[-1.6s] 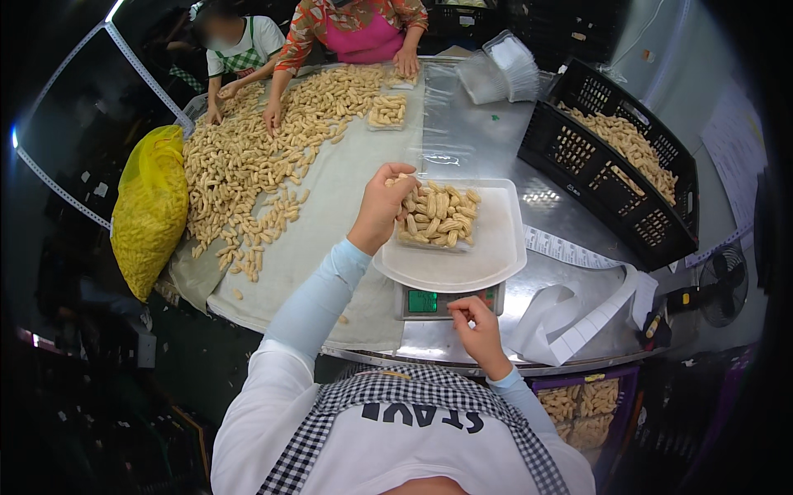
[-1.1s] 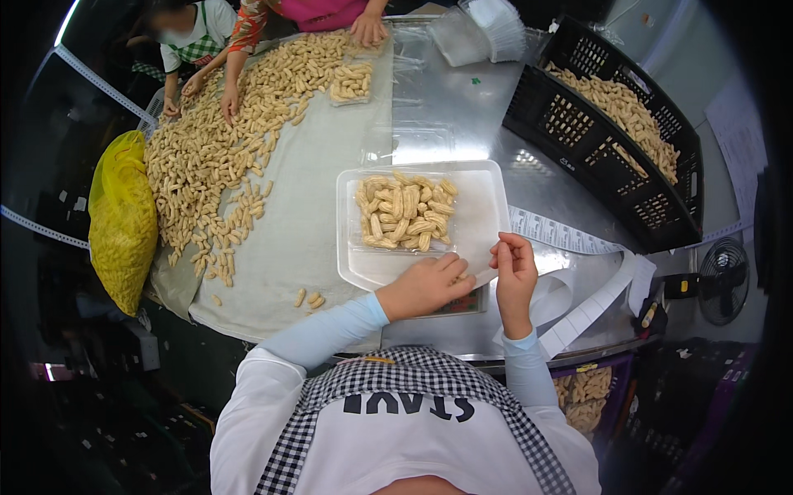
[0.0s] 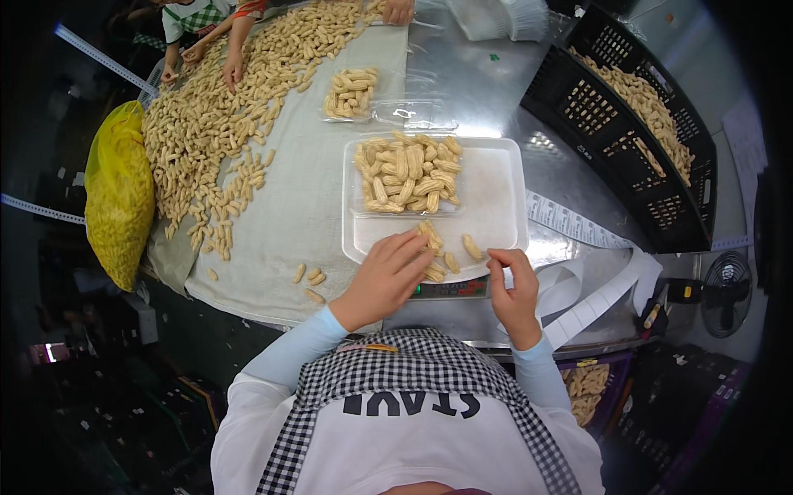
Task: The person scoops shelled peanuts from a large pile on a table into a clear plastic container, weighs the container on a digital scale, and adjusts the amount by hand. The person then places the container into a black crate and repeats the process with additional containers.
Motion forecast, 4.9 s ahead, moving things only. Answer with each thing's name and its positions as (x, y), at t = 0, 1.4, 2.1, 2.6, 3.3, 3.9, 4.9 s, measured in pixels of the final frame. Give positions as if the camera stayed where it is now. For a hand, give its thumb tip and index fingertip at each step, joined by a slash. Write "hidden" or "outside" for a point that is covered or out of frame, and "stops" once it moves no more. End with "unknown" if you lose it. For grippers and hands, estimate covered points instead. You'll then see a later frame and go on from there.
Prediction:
handful of peanuts: (434, 251) (454, 250) (425, 187) (407, 173) hidden hidden hidden
left hand: (417, 276)/(431, 256) (445, 271)/(450, 228) (407, 204)/(414, 168) (380, 194)/(373, 160) (301, 241)/(299, 228) (413, 241)/(415, 226) (316, 248)/(325, 275)
right hand: (493, 265)/(493, 254) (453, 274)/(453, 228) (430, 203)/(425, 161) (446, 174)/(433, 133) (495, 236)/(492, 225) (435, 252)/(440, 228) (467, 174)/(469, 153)

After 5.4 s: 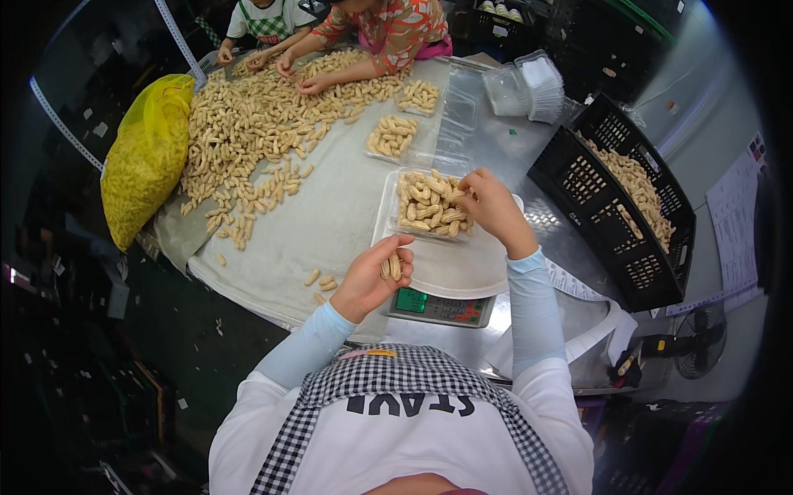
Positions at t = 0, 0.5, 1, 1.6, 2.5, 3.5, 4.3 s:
clear plastic clamshell container: (434, 204) (434, 204) (434, 204) (434, 204) (440, 205) (435, 224) (443, 230)
small bunch of peanuts: (392, 266) (372, 276) (337, 248) (345, 240) (356, 227) stops
left hand: (390, 236)/(410, 240) (367, 247)/(379, 251) (337, 228)/(340, 229) (372, 230)/(372, 217) (461, 214)/(467, 191) (441, 252)/(454, 215) (447, 252)/(446, 204)
right hand: (461, 201)/(465, 191) (462, 234)/(466, 212) (490, 216)/(492, 208) (455, 202)/(460, 193) (468, 203)/(472, 202) (461, 240)/(465, 214) (452, 223)/(453, 199)

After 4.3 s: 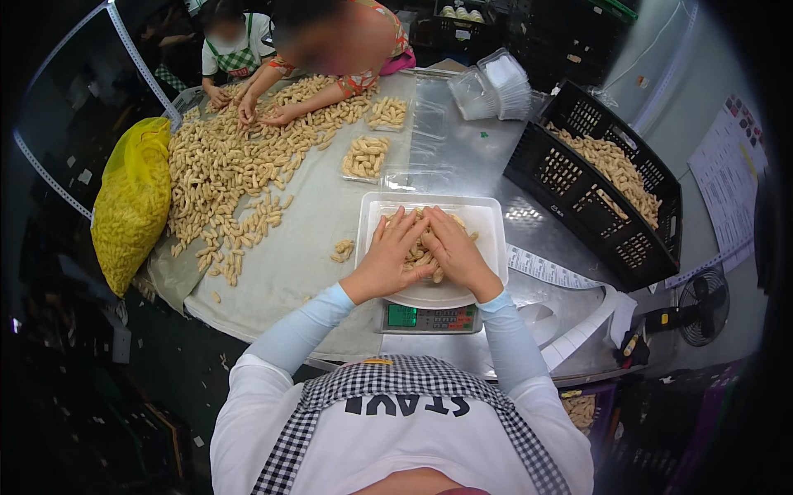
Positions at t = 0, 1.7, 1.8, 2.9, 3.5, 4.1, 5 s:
left hand: (430, 264)/(424, 217) (312, 197)/(314, 194) (309, 197)/(310, 194) (370, 206)/(378, 186) (300, 191)/(301, 169) (393, 234)/(395, 213) (323, 225)/(324, 222)
right hand: (431, 235)/(430, 211) (535, 201)/(531, 196) (541, 204)/(537, 200) (498, 228)/(493, 218) (507, 243)/(513, 231) (455, 249)/(463, 244) (511, 242)/(512, 236)

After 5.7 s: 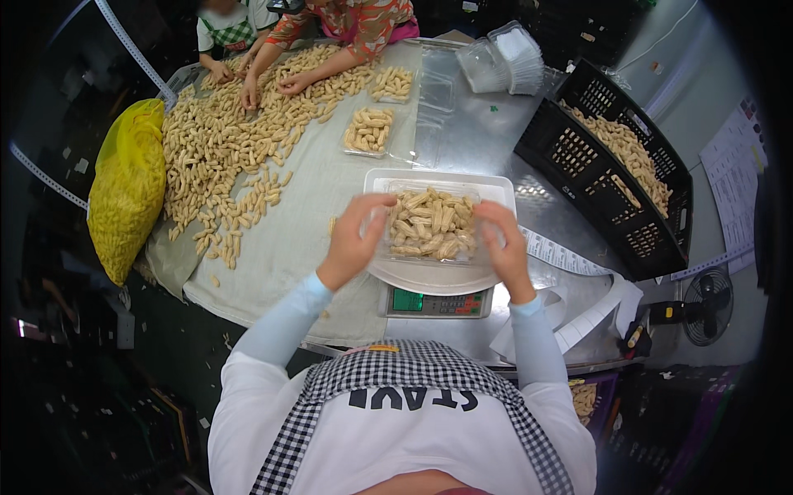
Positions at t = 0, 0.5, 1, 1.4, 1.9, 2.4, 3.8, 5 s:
clear plastic clamshell container: (432, 224) (436, 218) (437, 219) (437, 219) (437, 214) (572, 310) hidden hidden
clear plastic clamshell container with white liner: (369, 132) (369, 132) (369, 132) (369, 132) (369, 132) (369, 132) (369, 132) (433, 118)
left hand: (383, 216)/(389, 194) (390, 233)/(380, 202) (397, 234)/(388, 207) (385, 243)/(384, 218) (388, 241)/(387, 225) (516, 350)/(524, 334) (325, 153)/(326, 151) (373, 153)/(370, 148)
right hand: (486, 227)/(482, 206) (475, 237)/(485, 215) (478, 239)/(485, 218) (485, 245)/(488, 229) (485, 243)/(483, 237) (570, 353)/(575, 326) (466, 239)/(465, 225) (485, 114)/(463, 114)

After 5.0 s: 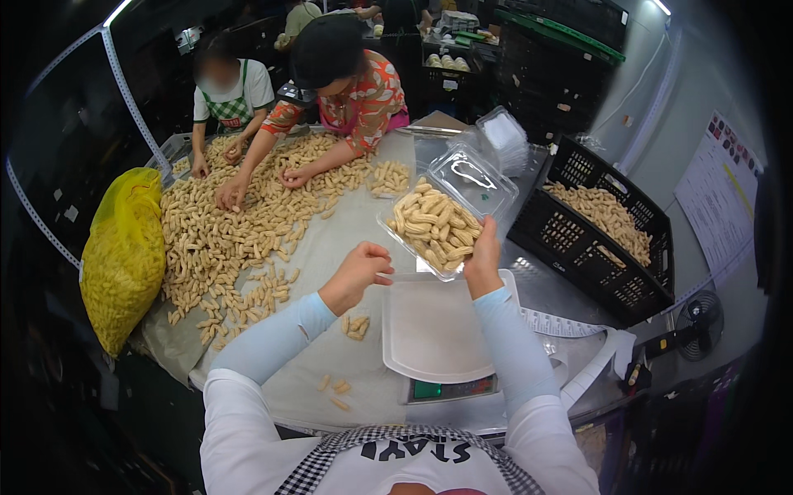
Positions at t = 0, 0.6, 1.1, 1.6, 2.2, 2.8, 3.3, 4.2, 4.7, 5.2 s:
clear plastic clamshell container with white liner: (440, 220) (461, 277) (466, 264) (466, 269) (359, 243) (340, 290) (392, 288) (308, 362) (307, 365) (314, 364)
left hand: (390, 260)/(385, 254) (441, 238)/(442, 251) (436, 260)/(440, 265) (422, 264)/(429, 274) (309, 239)/(321, 247) (292, 287)/(302, 293) (340, 304)/(358, 308) (262, 348)/(270, 353) (267, 347)/(275, 354) (274, 343)/(282, 350)
right hand: (488, 215)/(467, 215) (508, 254)/(483, 259) (519, 295)/(495, 285) (520, 294)/(503, 282) (476, 336)/(473, 312) (455, 371)/(448, 345) (370, 342)/(362, 324) (495, 320)/(495, 302) (484, 332)/(475, 318) (477, 366)/(466, 349)

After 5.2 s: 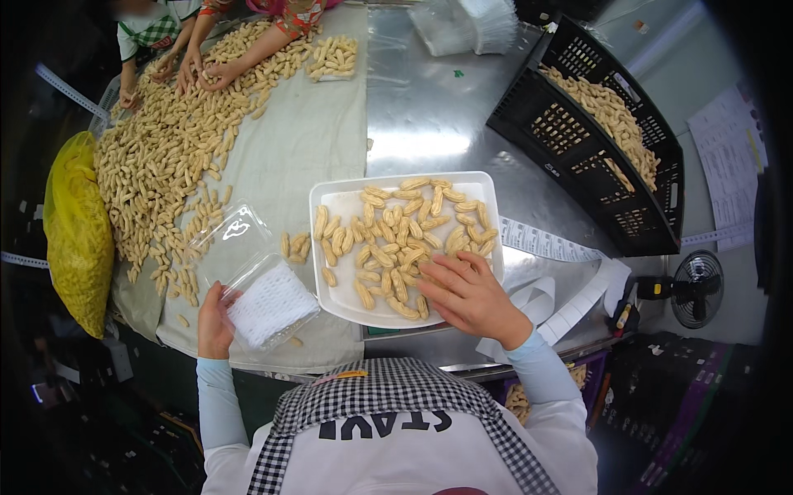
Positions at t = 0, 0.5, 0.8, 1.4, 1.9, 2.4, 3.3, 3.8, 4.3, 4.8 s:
single peanut: hidden hidden hidden (393, 221) (423, 234) (451, 234) (538, 166) hidden hidden hidden
right hand: (439, 304)/(424, 283) (450, 242)/(448, 224) (456, 232)/(452, 217) (389, 231)/(384, 214) (419, 240)/(425, 229) (454, 236)/(441, 225) (554, 172)/(542, 157) (508, 213)/(508, 205) (484, 221)/(494, 211) (503, 216)/(489, 219)

